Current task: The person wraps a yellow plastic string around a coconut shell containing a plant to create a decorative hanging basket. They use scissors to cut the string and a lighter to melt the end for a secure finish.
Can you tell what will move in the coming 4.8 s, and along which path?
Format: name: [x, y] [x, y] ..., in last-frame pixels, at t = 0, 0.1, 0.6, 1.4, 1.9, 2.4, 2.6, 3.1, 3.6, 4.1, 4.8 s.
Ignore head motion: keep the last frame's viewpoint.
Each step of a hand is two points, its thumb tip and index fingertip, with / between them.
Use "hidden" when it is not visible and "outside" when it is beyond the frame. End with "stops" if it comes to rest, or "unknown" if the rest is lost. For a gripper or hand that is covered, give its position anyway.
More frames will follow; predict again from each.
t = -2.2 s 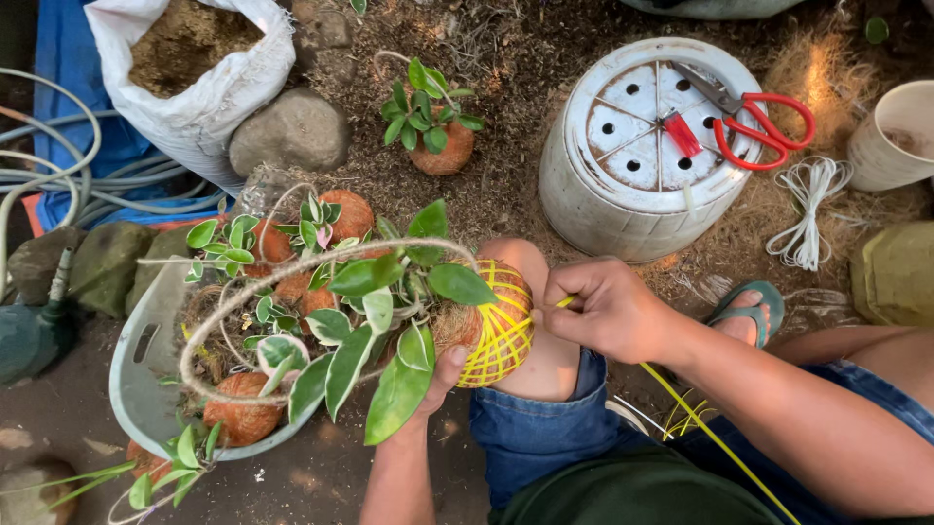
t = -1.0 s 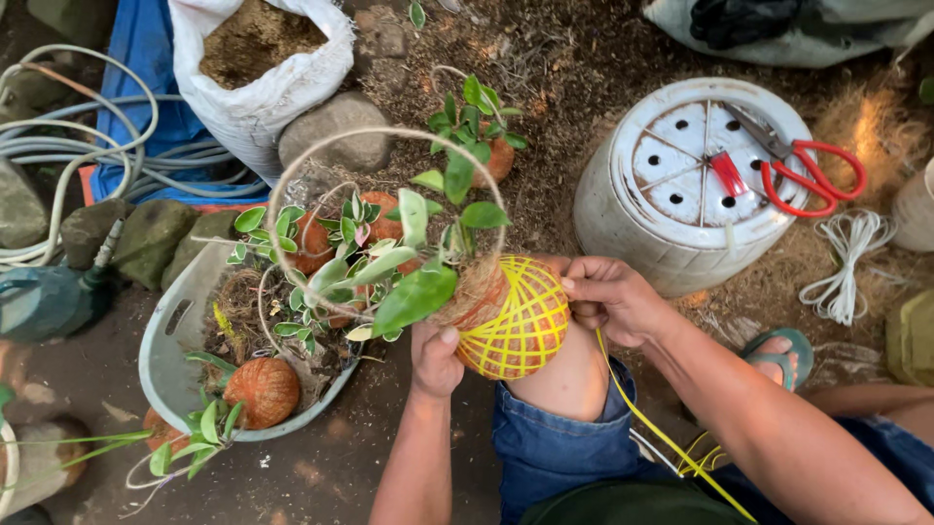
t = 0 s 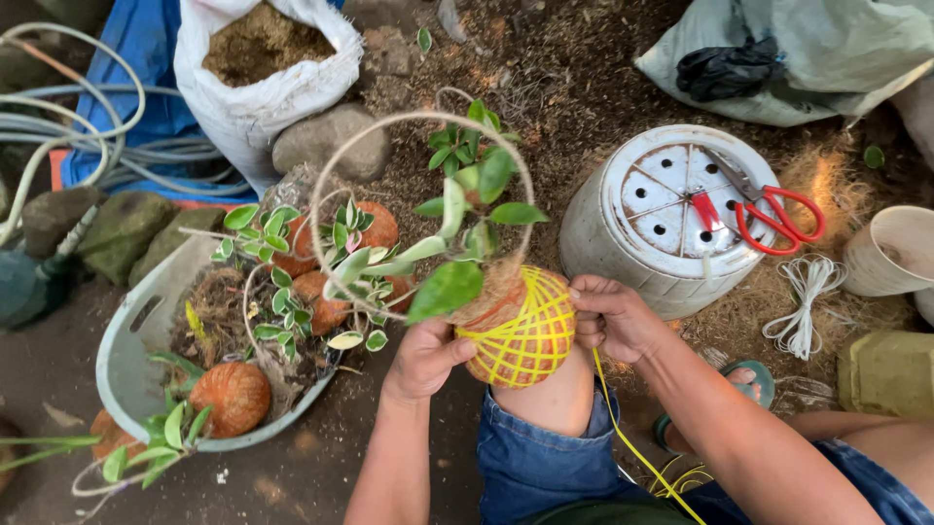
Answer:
coconut planter with plant and hoop: [515, 324] [520, 322] [506, 316] [494, 330] [501, 332] [524, 308] [525, 308] [516, 308] [503, 306] [539, 324] [563, 325]
yellow plastic string: [616, 427] [623, 426] [623, 439] [639, 458] [630, 464] [550, 350] [550, 357] [539, 341] [670, 454] [743, 472] [759, 485]
left hand: [474, 343]/[489, 286] [472, 358]/[471, 274] [455, 311]/[452, 266] [467, 307]/[448, 271] [459, 291]/[477, 275] [532, 302]/[521, 270] [520, 298]/[512, 266] [497, 284]/[490, 259] [455, 308]/[448, 265] [571, 403]/[567, 320] [566, 380]/[577, 339]
right hand: [573, 292]/[578, 300] [578, 293]/[585, 301] [557, 337]/[568, 354] [555, 363]/[564, 378] [538, 366]/[547, 383] [545, 358]/[562, 376] [569, 368]/[589, 389] [549, 346]/[564, 365] [560, 321]/[545, 290] [614, 347]/[644, 355] [654, 362]/[680, 372]

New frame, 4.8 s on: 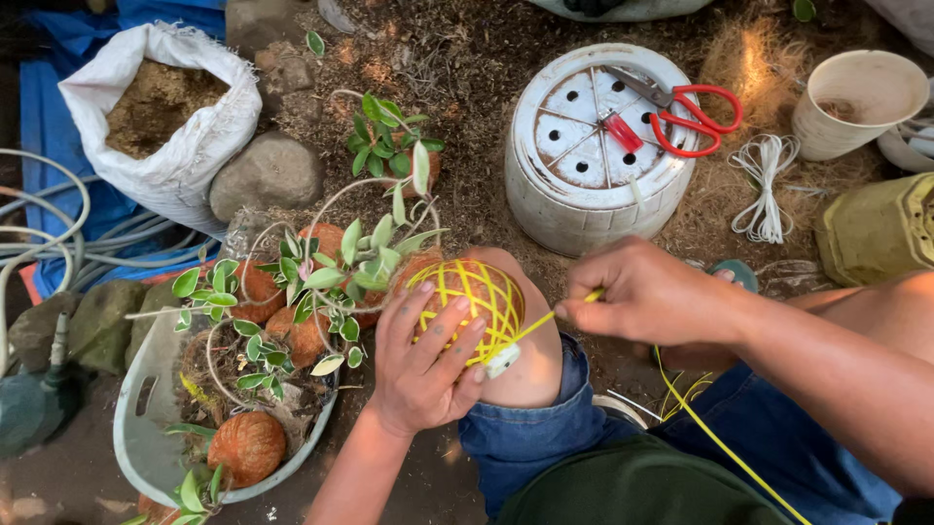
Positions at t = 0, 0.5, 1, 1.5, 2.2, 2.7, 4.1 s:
coconut planter with plant and hoop: [464, 309] [459, 307] [447, 315] [435, 321] [448, 324] [420, 346] [438, 347]
yellow plastic string: [686, 405] [687, 385] [625, 372] [611, 372] [654, 403] [652, 405] [622, 406]
left hand: [481, 362]/[482, 319] [469, 357]/[465, 322] [440, 360]/[432, 323] [420, 368]/[415, 311] [454, 387]/[386, 320] [480, 361]/[393, 347] [458, 390]/[362, 329]
right hand: [564, 316]/[595, 316] [565, 283]/[592, 281] [501, 277]/[523, 281] [491, 276]/[478, 278] [496, 327]/[498, 304] [505, 329]/[525, 316] [468, 348]/[485, 298]

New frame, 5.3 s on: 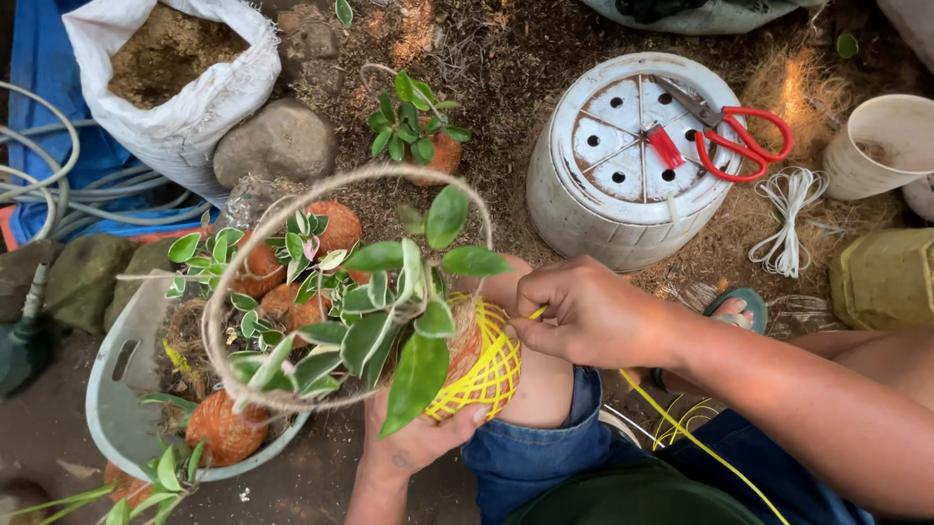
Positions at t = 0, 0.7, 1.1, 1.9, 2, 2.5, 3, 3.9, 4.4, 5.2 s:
coconut planter with plant and hoop: [467, 359] [460, 360] [473, 356] [475, 346] [479, 346] [480, 346] [481, 340] [467, 356] [470, 346] [470, 340]
yellow plastic string: [664, 416] [587, 405] [603, 410] [640, 403] [647, 416] [613, 432] [645, 406] [619, 454] [628, 441] [625, 425]
left hand: [483, 408]/[451, 342] [461, 404]/[431, 340] [459, 387]/[445, 330] [473, 365]/[466, 320] [477, 364]/[464, 319] [481, 357]/[466, 316] [477, 354]/[462, 313] [484, 366]/[463, 323] [490, 361]/[456, 303] [453, 352]/[436, 308]
right hand: [519, 334]/[532, 327] [491, 321]/[507, 321] [503, 317]/[516, 320] [525, 302]/[539, 313] [535, 325]/[548, 321] [506, 338]/[507, 337] [506, 461]/[509, 446] [513, 360]/[494, 335] [522, 345]/[520, 339] [487, 325]/[504, 323]

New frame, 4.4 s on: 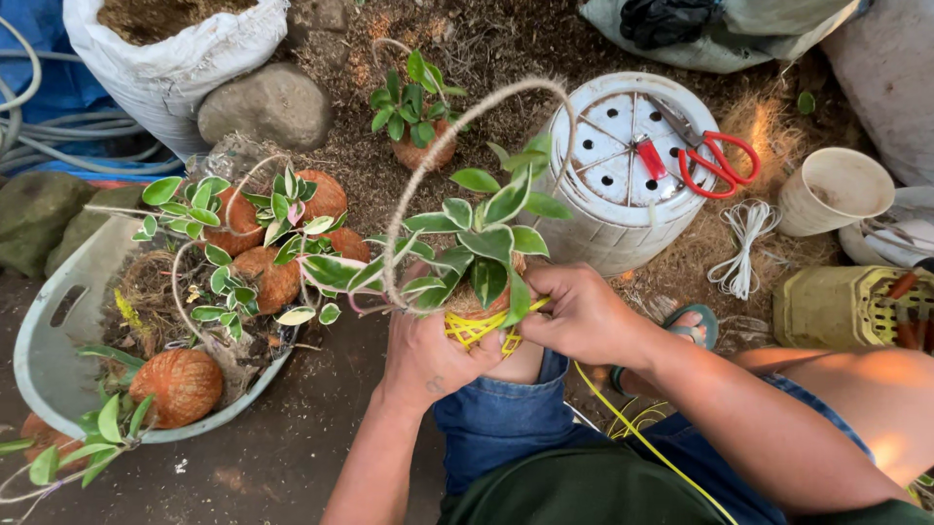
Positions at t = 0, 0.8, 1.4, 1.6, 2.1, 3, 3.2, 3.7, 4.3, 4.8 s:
coconut planter with plant and hoop: [482, 309] [475, 308] [473, 294] [468, 284] [475, 289] [490, 287] [505, 279] [514, 276] stops
yellow plastic string: [616, 414] [616, 397] [626, 399] [663, 420] [493, 437] [527, 412] [550, 407] [577, 407] stops
red lighter: [649, 157] [649, 157] [649, 157] [649, 157] [649, 157] [649, 141] [692, 179] [651, 266] [649, 255] [649, 254]
left hand: [497, 326]/[475, 265] [458, 318]/[445, 274] [460, 303]/[452, 294] [457, 306]/[465, 286] [462, 322]/[466, 324] [475, 308]/[483, 313] [490, 292]/[497, 297] [498, 285]/[504, 289] [495, 289]/[500, 293] [494, 289]/[497, 293]
right hand: [522, 320]/[521, 314] [493, 296]/[509, 295] [485, 279]/[502, 282] [503, 312]/[509, 306] [589, 506]/[538, 445] [645, 149]/[661, 135] [686, 184]/[683, 175] [675, 239]/[648, 257] [662, 238]/[644, 251] [664, 235]/[644, 248]

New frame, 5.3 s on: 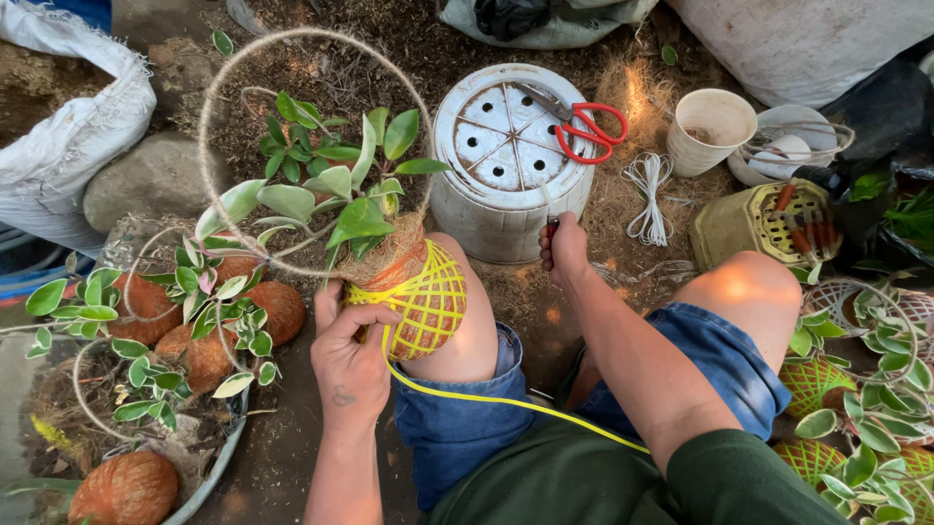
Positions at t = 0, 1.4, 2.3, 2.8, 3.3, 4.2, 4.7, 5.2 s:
red lighter: [550, 236] [589, 212] [553, 153] stops
small translucent glue stick: [546, 195] [546, 195] hidden hidden [473, 238] [434, 263] stops
left hand: [394, 315]/[397, 318] [388, 315]/[391, 318] [378, 323]/[376, 327] [396, 313]/[402, 317] stops
right hand: [561, 215]/[547, 231] [601, 197]/[594, 205] [551, 173]/[556, 175] [554, 198]/[557, 179] [479, 247]/[475, 232] [440, 274]/[434, 259] [441, 271]/[436, 259] [453, 271]/[443, 255]

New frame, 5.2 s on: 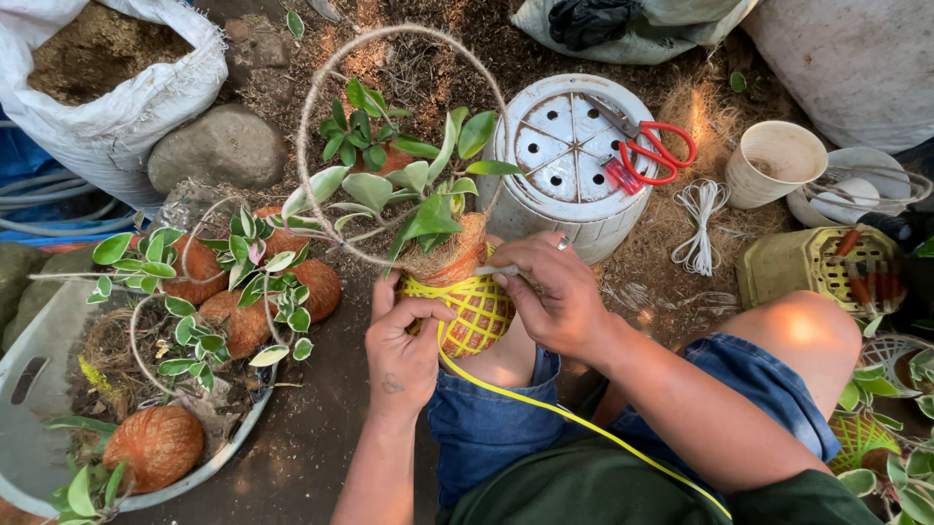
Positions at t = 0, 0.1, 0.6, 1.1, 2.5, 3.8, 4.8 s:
coconut planter with plant and hoop: [458, 296] [458, 296] [461, 294] [454, 293] [462, 292] [458, 318] [459, 320]
yellow plastic string: [540, 404] [540, 404] [538, 404] [532, 403] [557, 390] [663, 379] [632, 389]
small translucent glue stick: [496, 270] [498, 270] hidden hidden [612, 205] stops
left hand: [445, 310]/[451, 314] [447, 311]/[453, 315] [446, 311]/[450, 317] [439, 310]/[443, 314] [454, 321]/[464, 305] [494, 344]/[419, 329] [483, 343]/[396, 306]
right hand: [503, 277]/[498, 260] [509, 276]/[499, 260] [546, 249]/[528, 230] [595, 218]/[609, 194] [480, 339]/[494, 370] [505, 323]/[515, 305] [484, 310]/[499, 303]

